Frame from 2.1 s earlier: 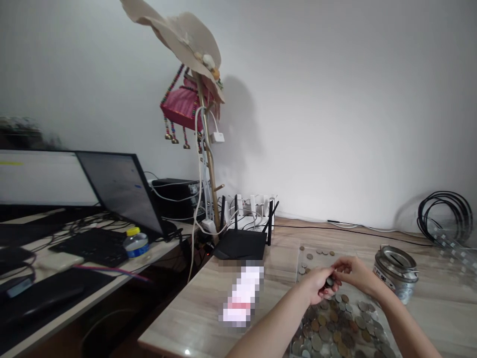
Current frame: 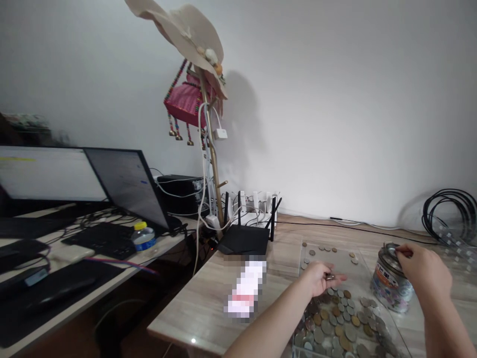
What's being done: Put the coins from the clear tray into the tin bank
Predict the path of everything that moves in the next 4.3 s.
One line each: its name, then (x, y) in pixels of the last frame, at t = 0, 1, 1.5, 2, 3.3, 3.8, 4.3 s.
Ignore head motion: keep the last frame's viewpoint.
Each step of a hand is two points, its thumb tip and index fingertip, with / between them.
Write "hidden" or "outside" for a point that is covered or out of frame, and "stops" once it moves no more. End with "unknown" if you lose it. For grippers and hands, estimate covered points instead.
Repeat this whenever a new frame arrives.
handful of coins: (329, 276) (332, 280) (329, 276) (327, 272) (333, 270) (337, 266) hidden
left hand: (333, 271)/(334, 266) (328, 250)/(348, 266) (331, 276)/(335, 264) (328, 265)/(330, 262) (338, 270)/(337, 267) (339, 264)/(337, 265) (340, 270)/(343, 275)
right hand: (399, 253)/(399, 252) (337, 269)/(337, 278) (397, 246)/(400, 246) (401, 251)/(406, 253) (405, 253)/(405, 252) (345, 265)/(339, 260) (403, 256)/(405, 255)

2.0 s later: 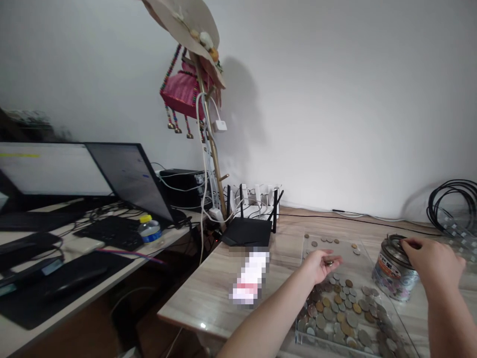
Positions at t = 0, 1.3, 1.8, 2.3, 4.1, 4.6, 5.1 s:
handful of coins: (329, 262) (335, 260) (339, 256) hidden hidden hidden hidden
left hand: (330, 255)/(332, 252) (340, 260)/(339, 257) (341, 254)/(339, 255) (342, 260)/(345, 264) (342, 330)/(343, 319) (338, 340)/(341, 339) (340, 337)/(346, 338)
right hand: (405, 241)/(409, 244) (408, 244)/(408, 243) (347, 255)/(341, 250) (406, 247)/(408, 245) (350, 339)/(344, 325) (358, 349)/(351, 341) (355, 352)/(349, 347)

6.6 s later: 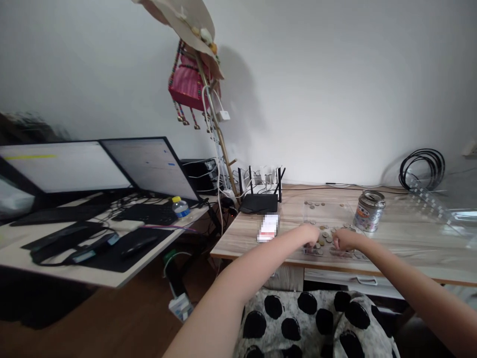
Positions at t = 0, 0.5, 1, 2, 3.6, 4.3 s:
handful of coins: hidden hidden hidden (308, 225) (305, 224) (322, 211)
left hand: (315, 248)/(315, 243) (324, 225)/(323, 226) unknown
right hand: (341, 253)/(337, 251) (339, 251)/(335, 251) (321, 213)/(320, 212) (321, 232)/(322, 234) (334, 243)/(329, 237) (324, 205)/(326, 208)

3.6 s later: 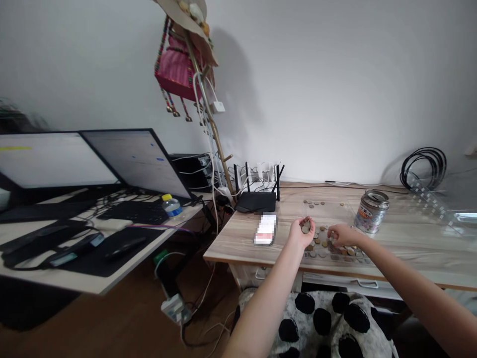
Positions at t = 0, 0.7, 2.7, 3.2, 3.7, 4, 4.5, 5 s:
handful of coins: (306, 227) (322, 212) (319, 215) (319, 215) (322, 214) (322, 213) (319, 217) (322, 214)
left hand: (305, 220)/(306, 218) (324, 204)/(327, 209) (323, 209)/(327, 210) (325, 211)/(329, 210) (330, 208)/(328, 210) (329, 204)/(329, 209) (321, 211)/(325, 211) (326, 205)/(327, 211)
right hand: (336, 246)/(330, 239) (326, 206)/(327, 208) (361, 192)/(361, 190) (375, 193)/(377, 194) (367, 189)/(368, 185) (329, 207)/(327, 207) (374, 195)/(376, 195) (330, 204)/(328, 207)

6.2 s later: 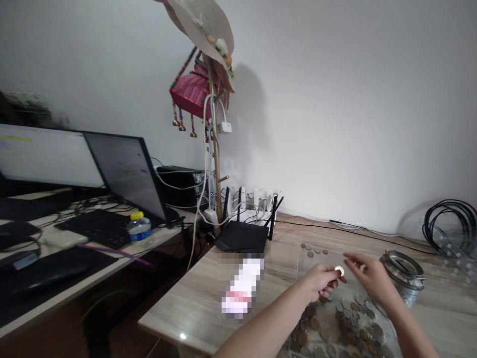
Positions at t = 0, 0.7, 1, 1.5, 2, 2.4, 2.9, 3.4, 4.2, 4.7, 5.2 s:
left hand: (342, 270)/(345, 282) (331, 274)/(335, 272) (334, 267)/(335, 273) (337, 267)/(341, 285) (338, 280)/(341, 280) (339, 268)/(337, 278) (334, 274)/(342, 281) (343, 275)/(342, 281) (330, 274)/(334, 270) (338, 271)/(337, 265) (333, 270)/(334, 268)
right hand: (351, 263)/(345, 257) (406, 262)/(407, 259) (396, 253)/(396, 246) (339, 280)/(337, 282) (406, 259)/(409, 257) (392, 253)/(393, 245) (362, 260)/(359, 256) (404, 255)/(407, 250) (407, 259)/(411, 259) (403, 254)/(404, 249) (358, 264)/(355, 261)

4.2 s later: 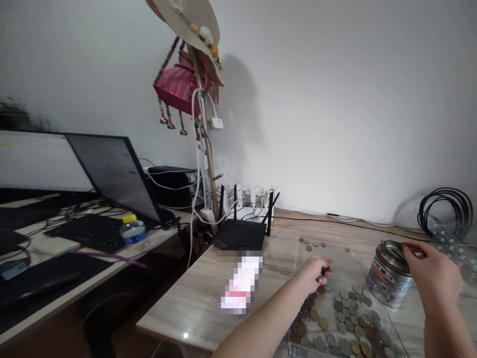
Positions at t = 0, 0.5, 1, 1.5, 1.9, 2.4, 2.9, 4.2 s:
left hand: (328, 266)/(332, 263) (336, 264)/(334, 257) (331, 263)/(332, 260) (331, 261)/(331, 259) (335, 258)/(334, 251) (331, 265)/(332, 264) (331, 266)/(331, 262) unknown
right hand: (402, 247)/(406, 247) (398, 244)/(400, 239) (355, 255)/(352, 252) (398, 248)/(401, 246) (336, 265)/(333, 268) (403, 250)/(408, 251) (397, 249)/(400, 251) (324, 283)/(318, 283)

